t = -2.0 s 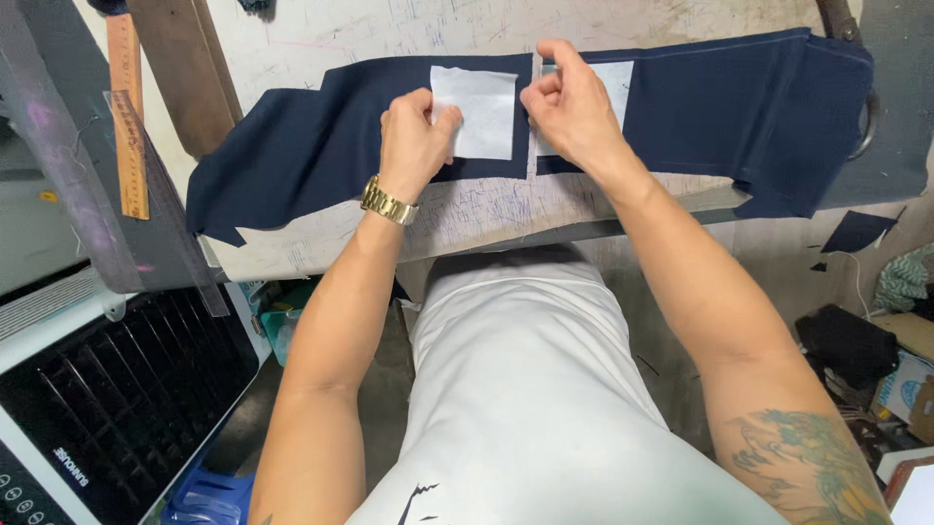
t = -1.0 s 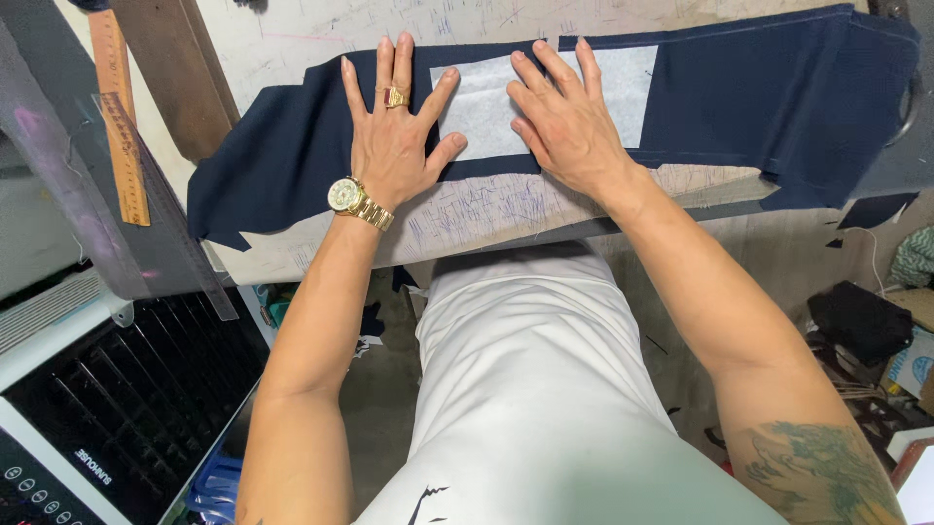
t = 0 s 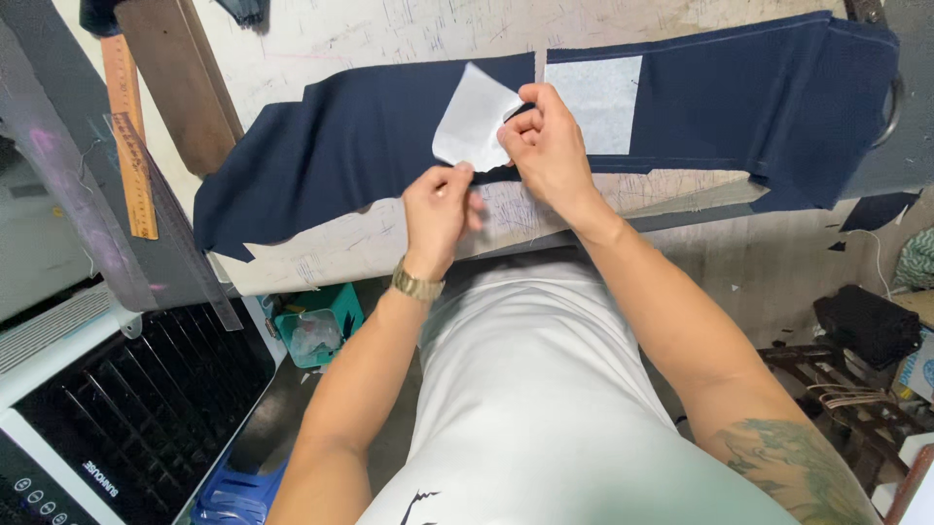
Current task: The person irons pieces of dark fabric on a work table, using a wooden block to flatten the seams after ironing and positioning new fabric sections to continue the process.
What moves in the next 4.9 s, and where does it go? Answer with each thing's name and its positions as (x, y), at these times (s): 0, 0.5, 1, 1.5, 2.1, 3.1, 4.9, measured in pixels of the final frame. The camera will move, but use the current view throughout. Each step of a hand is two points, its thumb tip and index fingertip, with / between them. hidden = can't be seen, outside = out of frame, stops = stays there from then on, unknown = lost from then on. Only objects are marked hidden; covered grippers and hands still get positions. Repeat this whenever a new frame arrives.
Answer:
navy fabric panel: (718, 102) (718, 102) (718, 102) (718, 102) (718, 102) (721, 100) (763, 105)
left hand: (465, 162)/(458, 181) (477, 146)/(466, 85) (473, 137)/(477, 87) (479, 140)/(474, 83) (479, 142)/(477, 84) (477, 137)/(473, 81) (479, 154)/(475, 100)
right hand: (503, 131)/(517, 102) (523, 126)/(538, 107) (520, 127)/(532, 128) (512, 130)/(519, 114) (511, 140)/(510, 119) (607, 119)/(625, 95) unknown

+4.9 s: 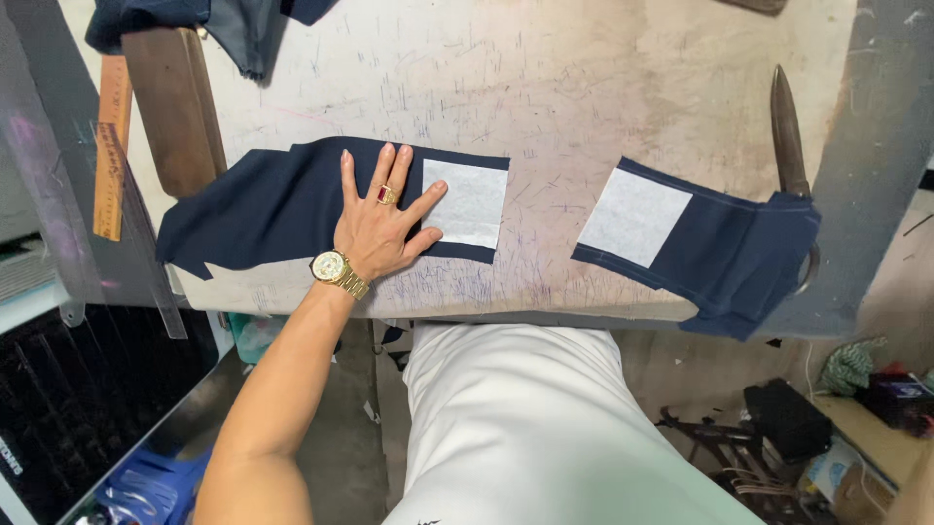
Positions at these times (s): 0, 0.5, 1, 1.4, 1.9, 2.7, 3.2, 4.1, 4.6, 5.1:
navy fabric panel: (700, 248) (700, 248) (700, 248) (700, 248) (700, 248) (700, 248) (723, 289) (527, 511) (519, 521) outside
steam iron: hidden hidden (843, 58) (467, 185) (461, 234) (470, 166) (604, 47) stops
left hand: (444, 228)/(449, 181) (451, 228)/(452, 177) (413, 222)/(402, 172) (359, 242)/(344, 204) (279, 263)/(245, 239) (235, 240)/(202, 219) (562, 336)/(591, 321) (576, 484)/(573, 485) outside (444, 379)/(450, 364)

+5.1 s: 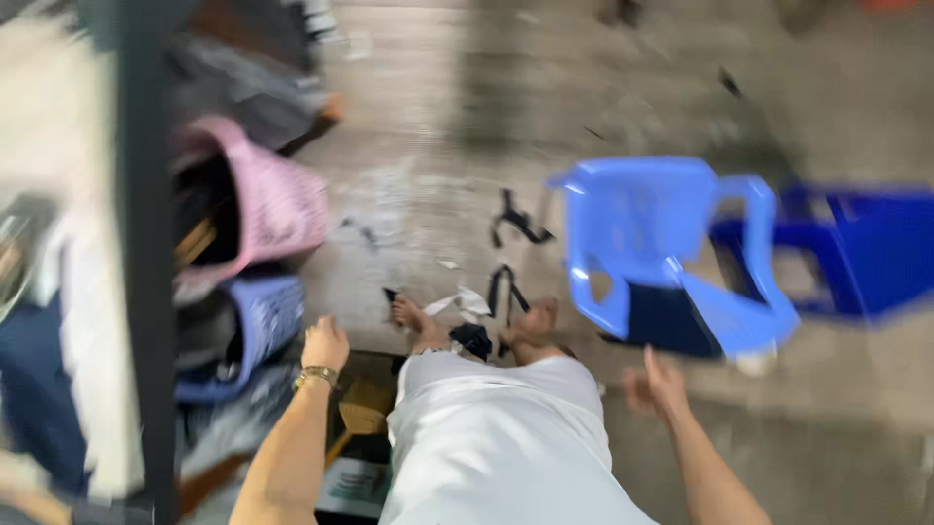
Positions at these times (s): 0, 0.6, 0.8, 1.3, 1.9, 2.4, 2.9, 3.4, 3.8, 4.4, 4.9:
steam iron: (17, 255) (17, 255) (17, 255) (49, 263) outside (67, 256) (65, 260) (77, 254) (79, 254) (59, 246) (22, 142)
wooden block: (26, 501) (26, 501) outside (13, 500) (85, 378) (113, 381) (120, 385) (133, 383) (137, 385) (79, 405) (11, 266)
left hand: (343, 326)/(344, 314) outside outside outside (39, 389)/(4, 409) (47, 391)/(27, 415) (45, 394)/(33, 419) (63, 387)/(42, 417) (64, 387)/(47, 416) outside outside
right hand: (651, 353)/(632, 376) (249, 123)/(261, 129) outside outside outside outside outside outside outside outside outside

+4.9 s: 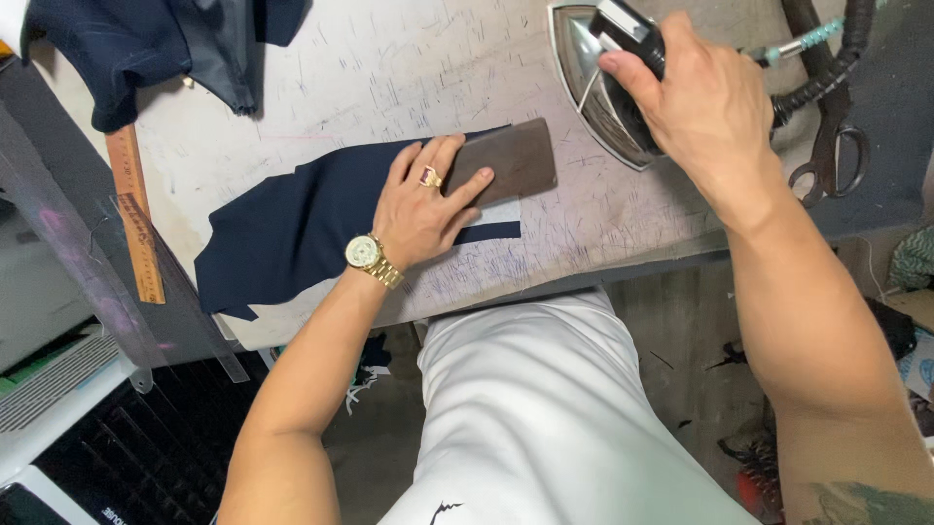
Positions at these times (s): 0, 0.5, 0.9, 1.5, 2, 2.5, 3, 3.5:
steam iron: (620, 85) (528, 212) (459, 207) (456, 226) (461, 232) (473, 244) (491, 252) (631, 244)
wooden block: (493, 165) (444, 125) (439, 133) (444, 139) (444, 139) (445, 137) (447, 131) (516, 234)
left hand: (477, 208)/(490, 175) (434, 151)/(452, 123) (429, 147)/(450, 119) (428, 145)/(446, 117) (426, 144)/(443, 117) (436, 157)/(445, 117) (445, 163)/(451, 115) (517, 272)/(511, 241)
right hand: (604, 61)/(666, 55) (504, 246)/(548, 213) (423, 256)/(474, 214) (420, 284)/(469, 241) (422, 289)/(473, 248) (437, 301)/(485, 262) (449, 313)/(497, 276) (614, 308)/(656, 273)

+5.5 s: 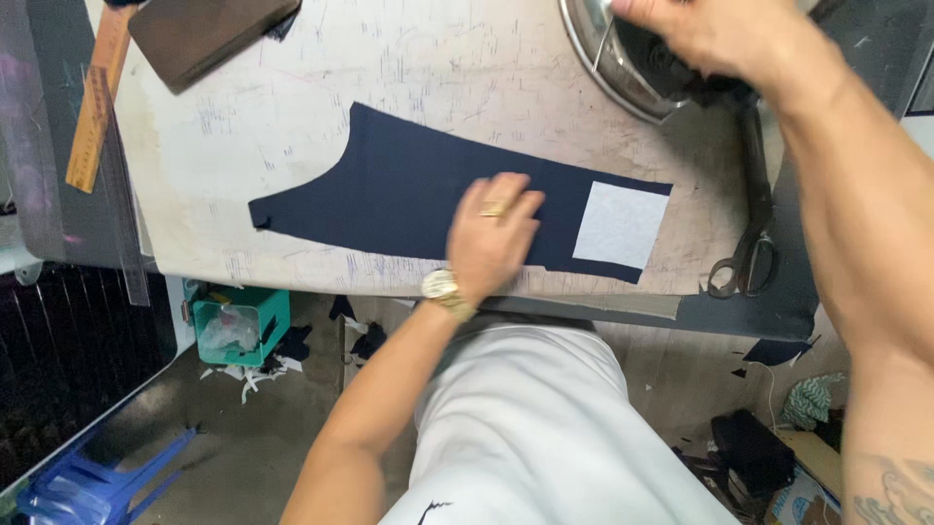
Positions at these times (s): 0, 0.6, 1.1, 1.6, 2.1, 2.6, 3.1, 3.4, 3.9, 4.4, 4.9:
navy fabric panel: (435, 197) (364, 208) stops
steam iron: (635, 51) (533, 210) (395, 151) (395, 209) (266, 227) (310, 228) (215, 224) (349, 219) (344, 210) (247, 214) (384, 187)
wooden block: (207, 29) (174, 28) (165, 43) (122, 215) (47, 272) (39, 239) (32, 207) (78, 203) (90, 200) stops
left hand: (531, 218)/(538, 196) (258, 88)/(238, 44) (229, 61)/outside (195, 243)/(139, 223) (154, 285)/(99, 273) (156, 254)/(110, 237) (150, 222)/(87, 210) (178, 220)/(126, 206) (139, 230)/(130, 211) (114, 231)/(117, 211) (118, 228)/(118, 211)
right hand: (621, 4)/(680, 28) (502, 215)/(547, 206) (358, 131)/(413, 128) (361, 218)/(410, 208) (250, 253)/(286, 232) (302, 257)/(336, 235) (179, 256)/(218, 216) (338, 248)/(375, 222) (337, 242)/(359, 209) (205, 252)/(248, 227) (373, 211)/(407, 189)

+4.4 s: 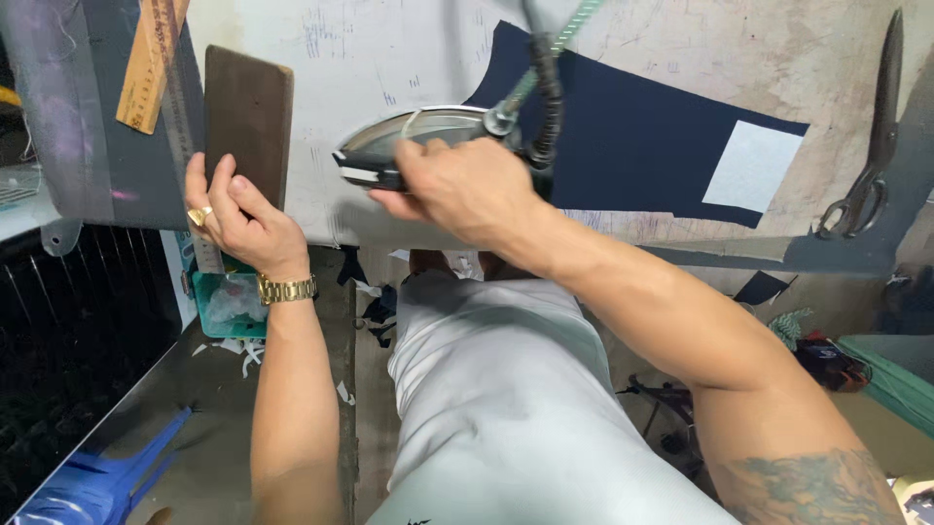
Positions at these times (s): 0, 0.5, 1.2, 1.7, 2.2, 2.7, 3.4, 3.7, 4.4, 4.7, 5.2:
steam iron: (423, 153) (565, 123) (596, 113) (677, 117) (619, 199) (521, 182) (759, 204) (691, 150) (796, 148) (716, 125) (775, 164)
wooden block: (245, 128) (246, 128) (253, 128) (252, 124) (251, 122) (256, 125) (262, 132) stops
left hand: (231, 179)/(227, 155) (236, 175)/(228, 154) (241, 176)/(236, 154) (243, 174)/(234, 154) (245, 173)/(235, 153) (248, 173)/(239, 153) (259, 173)/(246, 156) (263, 175)/(247, 158) stops
right hand: (379, 200)/(416, 170) (550, 151)/(592, 125) (570, 109)/(619, 103) (665, 113)/(716, 107) (583, 264)/(631, 231) (462, 227)/(518, 193) (756, 216)/(800, 214) (646, 177)/(716, 172) (798, 152)/(839, 156) (671, 152)/(711, 143) (766, 151)/(787, 167)

